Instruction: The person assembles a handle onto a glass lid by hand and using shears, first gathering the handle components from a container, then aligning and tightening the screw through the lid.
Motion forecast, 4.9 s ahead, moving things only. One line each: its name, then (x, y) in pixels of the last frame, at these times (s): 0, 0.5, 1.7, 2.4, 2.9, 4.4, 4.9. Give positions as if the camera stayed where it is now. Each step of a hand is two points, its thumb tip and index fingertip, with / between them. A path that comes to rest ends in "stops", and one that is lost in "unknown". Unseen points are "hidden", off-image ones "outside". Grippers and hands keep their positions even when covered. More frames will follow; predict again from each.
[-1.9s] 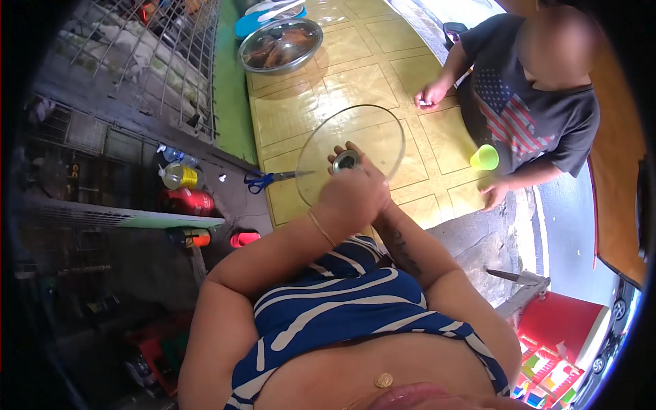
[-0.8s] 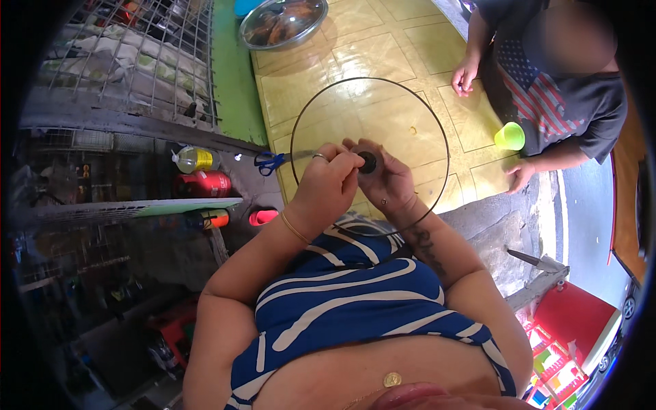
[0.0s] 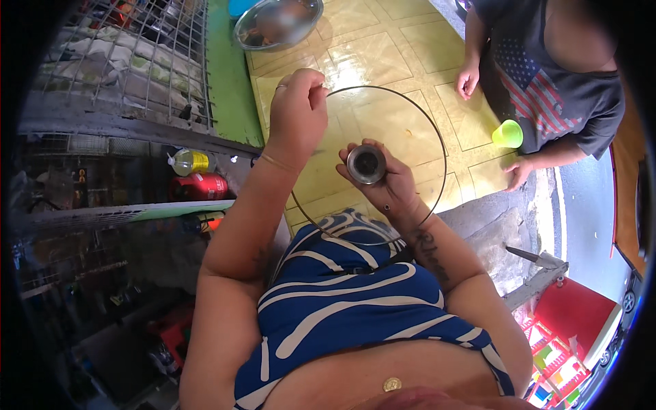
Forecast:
round glass lid: (369, 165) (360, 164) (361, 162) (359, 163) (360, 163) (361, 161) (321, 162)
black lid knob with metal collar: (366, 164) (363, 168) (359, 163) (358, 163) (358, 164) (358, 162) (342, 157)
small silver screw: (327, 89) (357, 169) (359, 164) (360, 166) (359, 163) (355, 160) hidden
left hand: (323, 90)/(321, 81) (358, 176)/(352, 166) (354, 167)/(354, 162) (355, 171)/(361, 160) (353, 168)/(356, 159) (345, 160)/(350, 151) (336, 172)/(342, 163)
right hand: (381, 143)/(365, 141) (372, 148)/(354, 145) (376, 142)/(353, 139) (372, 143)/(353, 141) (370, 144)/(352, 142) (370, 143)/(352, 142) (344, 166)/(346, 139)

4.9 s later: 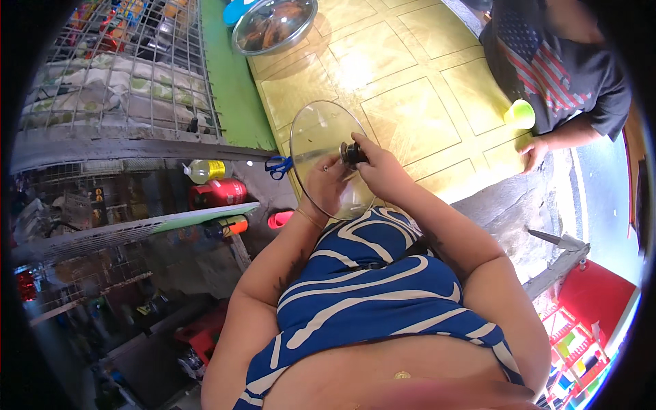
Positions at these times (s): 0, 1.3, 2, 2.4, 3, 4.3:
black lid knob with metal collar: (354, 154) (353, 146) (342, 147) (355, 147) (347, 151) (345, 147)
left hand: (349, 169)/(355, 159) (324, 152)/(340, 145) (318, 153)/(338, 147) (320, 154)/(340, 148) (332, 157)/(345, 150) (334, 157)/(344, 148)
right hand: (356, 163)/(356, 135) (356, 143)/(368, 140) (339, 155)/(337, 137) (355, 140)/(367, 129) (342, 156)/(347, 141) (353, 156)/(340, 136)

